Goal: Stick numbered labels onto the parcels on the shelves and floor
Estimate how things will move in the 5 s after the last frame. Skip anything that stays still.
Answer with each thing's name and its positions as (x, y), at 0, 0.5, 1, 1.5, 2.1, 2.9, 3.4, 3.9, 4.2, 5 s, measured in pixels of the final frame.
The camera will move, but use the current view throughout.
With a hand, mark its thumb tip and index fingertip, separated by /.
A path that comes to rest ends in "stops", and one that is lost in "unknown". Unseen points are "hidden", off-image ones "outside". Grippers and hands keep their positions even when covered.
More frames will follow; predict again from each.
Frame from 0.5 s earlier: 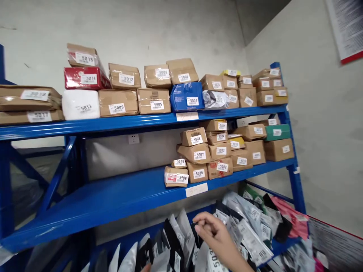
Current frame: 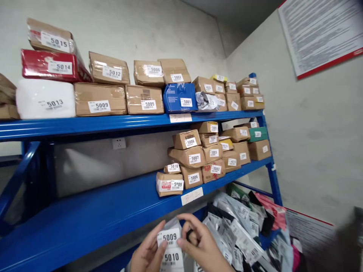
long strip of numbered labels: (171, 248) (147, 224) (145, 210) (148, 211) (143, 217) (145, 207) (143, 203) (142, 203) (142, 203) (144, 206)
small flat parcel labelled 5010: (172, 168) (172, 168) (172, 167) (169, 168) (169, 168) (169, 165) (166, 167) (167, 169) (167, 170) (174, 181)
right hand: (178, 240)/(176, 221) (181, 188)/(187, 177) (162, 189)/(181, 173) (163, 192)/(180, 174) (164, 194)/(182, 176) (164, 191)/(183, 176) (165, 191)/(183, 178) (165, 191)/(182, 178) (169, 191)/(184, 179) (179, 183)/(179, 175)

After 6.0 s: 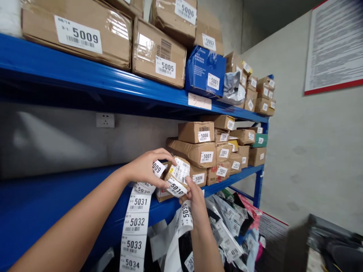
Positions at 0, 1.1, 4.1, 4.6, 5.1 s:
long strip of numbered labels: (136, 223) (150, 213) hidden hidden hidden
small flat parcel labelled 5010: (177, 177) (167, 162) hidden hidden hidden
left hand: (167, 187)/(176, 166) (166, 162)/(162, 158) unknown
right hand: (186, 175)/(182, 186) (173, 189)/(184, 178) unknown

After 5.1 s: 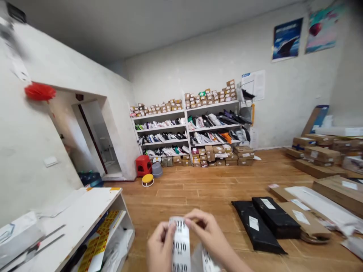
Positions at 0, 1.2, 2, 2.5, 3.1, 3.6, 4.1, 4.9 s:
long strip of numbered labels: (180, 248) (180, 127) (178, 117) (178, 115) (179, 115) (185, 124) (188, 132) (214, 146)
cardboard box with yellow tape: (178, 101) (178, 101) (178, 101) (180, 101) (180, 109) (187, 120) (193, 126) (221, 143)
right hand: (186, 220)/(183, 224) (181, 123)/(181, 123) (181, 103)/(181, 102) (179, 102)/(183, 100) (184, 110)/(185, 109) (183, 122)/(189, 123) (188, 127)/(189, 127) (215, 140)/(213, 146)

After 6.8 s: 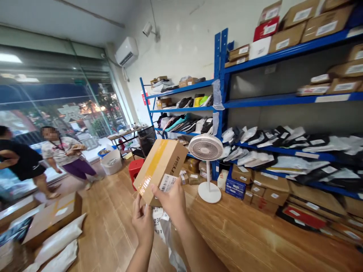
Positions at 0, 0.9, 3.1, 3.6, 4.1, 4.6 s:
long strip of numbered labels: (163, 233) (148, 253) hidden hidden (174, 202) (115, 169)
cardboard box with yellow tape: (161, 171) (157, 172) hidden hidden (166, 175) (124, 158)
right hand: (153, 185)/(168, 179) (164, 178)/(164, 175) unknown

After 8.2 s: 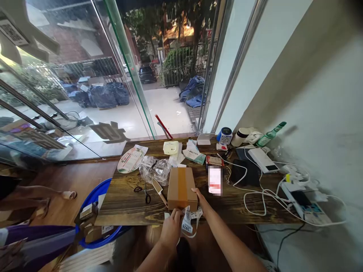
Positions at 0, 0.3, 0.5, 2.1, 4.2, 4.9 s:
long strip of numbered labels: (187, 223) (195, 221) (198, 233) (180, 234) hidden hidden
cardboard box with yellow tape: (182, 187) (185, 183) (187, 181) (187, 181) hidden hidden
left hand: (180, 214)/(183, 215) (189, 234)/(192, 235) (179, 225)/(179, 227) (175, 243)/(176, 232) unknown

